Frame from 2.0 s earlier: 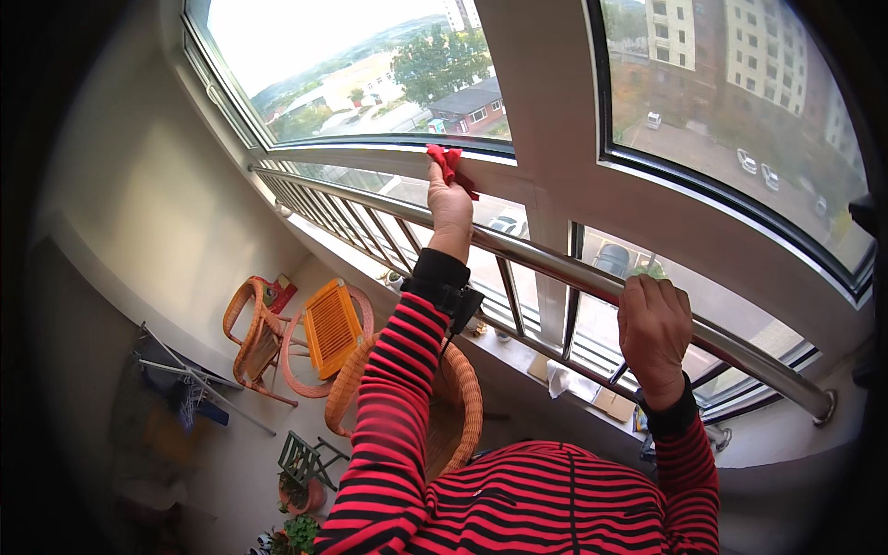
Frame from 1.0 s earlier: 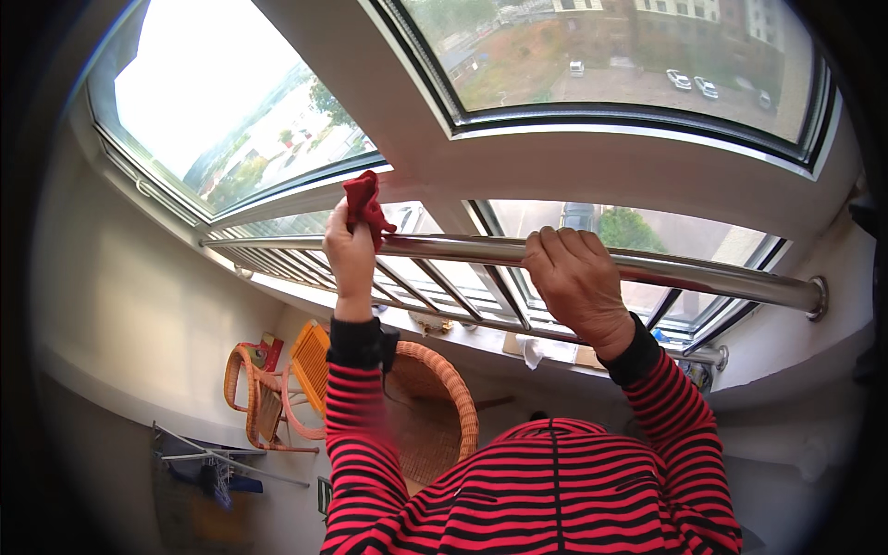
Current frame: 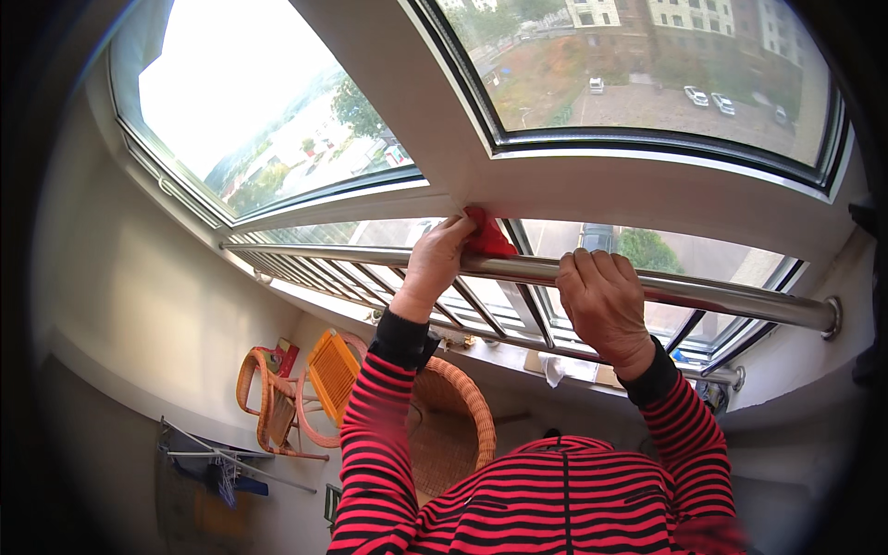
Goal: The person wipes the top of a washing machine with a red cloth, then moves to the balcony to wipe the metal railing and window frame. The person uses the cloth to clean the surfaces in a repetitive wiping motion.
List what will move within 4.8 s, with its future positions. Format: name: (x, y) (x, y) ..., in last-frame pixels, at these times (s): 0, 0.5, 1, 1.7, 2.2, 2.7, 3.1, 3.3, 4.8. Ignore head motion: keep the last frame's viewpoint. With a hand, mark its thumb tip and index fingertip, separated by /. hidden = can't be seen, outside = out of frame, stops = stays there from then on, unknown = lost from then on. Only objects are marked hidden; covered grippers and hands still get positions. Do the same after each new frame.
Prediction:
red cloth: (486, 232) (432, 208) (472, 232) (525, 248) (650, 241) (671, 243) (510, 232) (402, 231) (625, 236)
left hand: (463, 236)/(475, 223) (419, 214)/(416, 197) (452, 231)/(457, 222) (497, 264)/(510, 243) (620, 238)/(641, 228) (646, 252)/(657, 244) (490, 229)/(496, 223) (385, 227)/(389, 221) (619, 231)/(611, 236)
right hand: (569, 277)/(571, 261) (569, 282)/(570, 261) (568, 283)/(568, 262) (570, 282)/(569, 263) (638, 307)/(641, 291) (701, 281)/(708, 274) (704, 288)/(709, 278) (708, 284)/(712, 275) (694, 294)/(704, 283)

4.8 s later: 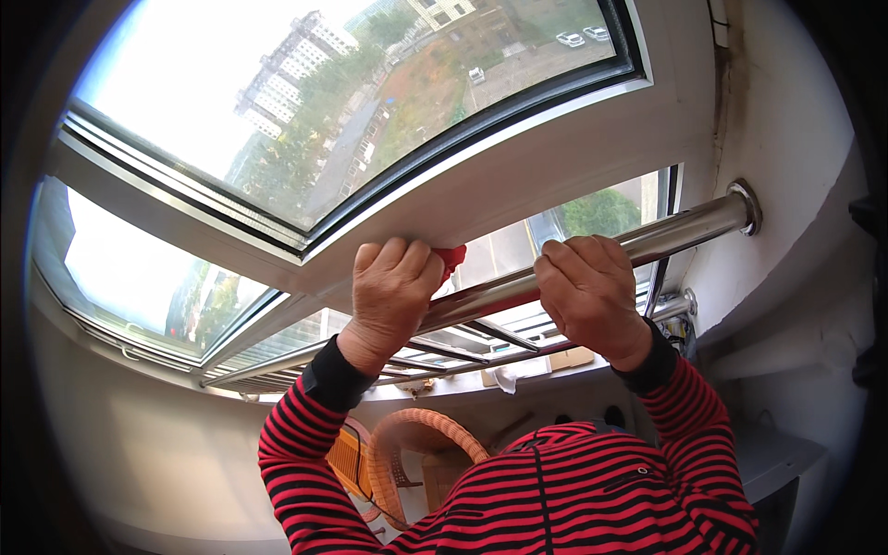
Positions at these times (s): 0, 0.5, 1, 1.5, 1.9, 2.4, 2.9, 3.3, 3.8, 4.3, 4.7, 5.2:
red cloth: (448, 261) (452, 262) (444, 266) (455, 261) (431, 288) (437, 282) (433, 286) (433, 286) (436, 285) (422, 272) (521, 228) (601, 196)
left hand: (443, 259)/(430, 272) (444, 261)/(433, 268) (433, 265)/(430, 268) (427, 258)/(427, 262) (410, 303)/(408, 289) (422, 302)/(411, 284) (423, 308)/(413, 289) (423, 308)/(412, 290) (423, 306)/(413, 289) (401, 280)/(401, 279) (507, 231)/(497, 240) (570, 207)/(568, 210)
right hand: (544, 279)/(545, 265) (543, 282)/(545, 268) (540, 276)/(545, 268) (542, 275)/(547, 272) (508, 286)/(492, 248) (499, 231)/(501, 228) (487, 227)/(493, 230) (491, 225)/(494, 230) (493, 226)/(495, 225) (593, 224)/(582, 217) (566, 251)/(563, 237) (576, 263)/(575, 242)

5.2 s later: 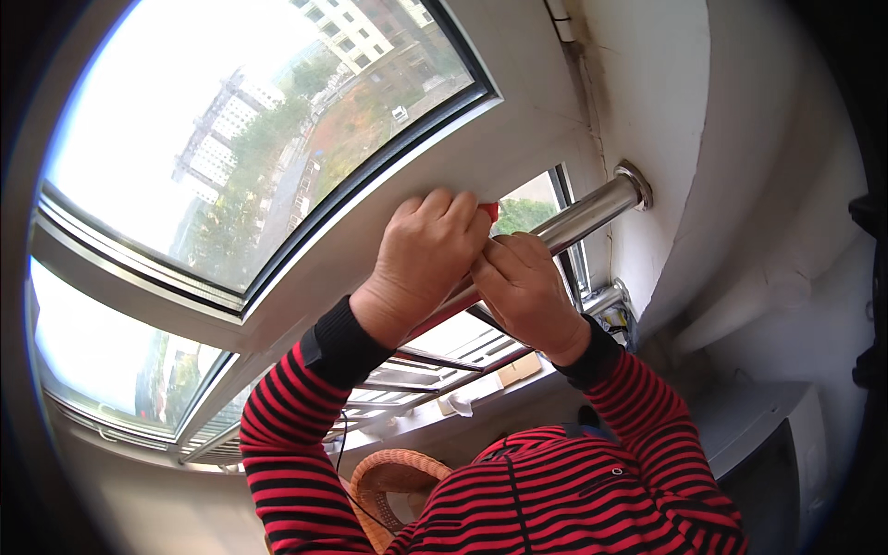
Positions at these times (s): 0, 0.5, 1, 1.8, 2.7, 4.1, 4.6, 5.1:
red cloth: (488, 212) (451, 263) (567, 169) (379, 294) (304, 356) (301, 361) (268, 373) (284, 362)
left hand: (462, 230)/(459, 233) (445, 259)/(442, 255) (358, 353)/(351, 331) (326, 387)/(315, 376) (298, 374)/(270, 350) (288, 374)/(276, 372) (273, 383)/(263, 382) (279, 384)/(271, 386)
right hand: (477, 279)/(470, 260) (453, 252)/(452, 231) (592, 148)/(594, 132) (394, 271)/(380, 276) (312, 340)/(303, 346) (307, 347)/(297, 350) (268, 358)/(260, 357) (296, 345)/(277, 351)

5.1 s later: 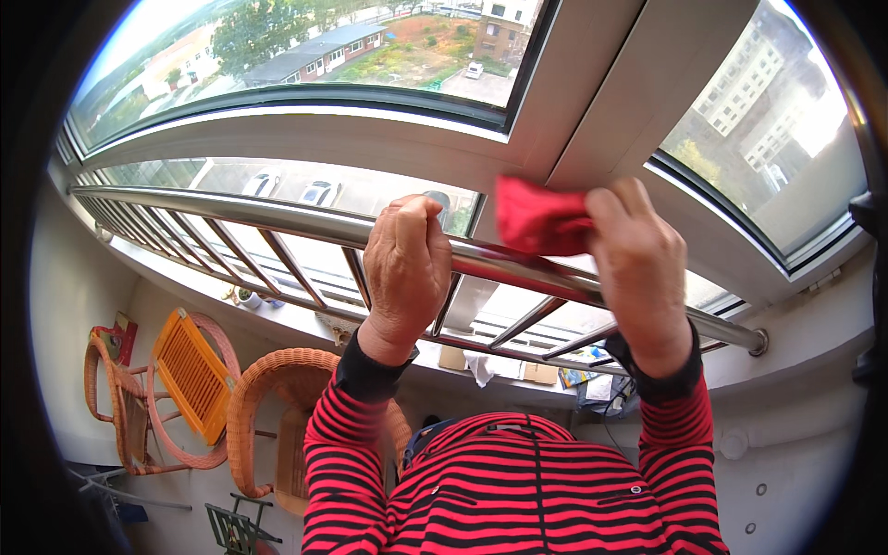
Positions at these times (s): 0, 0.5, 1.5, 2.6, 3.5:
red cloth: (541, 219) (597, 325) (509, 231) (714, 299) (612, 367)
left hand: (436, 217)/(434, 211) (582, 346)/(598, 269) (501, 228)/(492, 223) (735, 322)/(737, 321) (620, 344)/(615, 340)
right hand: (605, 232)/(597, 216) (624, 307)/(639, 283) (642, 294)/(646, 275) (737, 372)/(749, 359) (651, 385)/(659, 362)

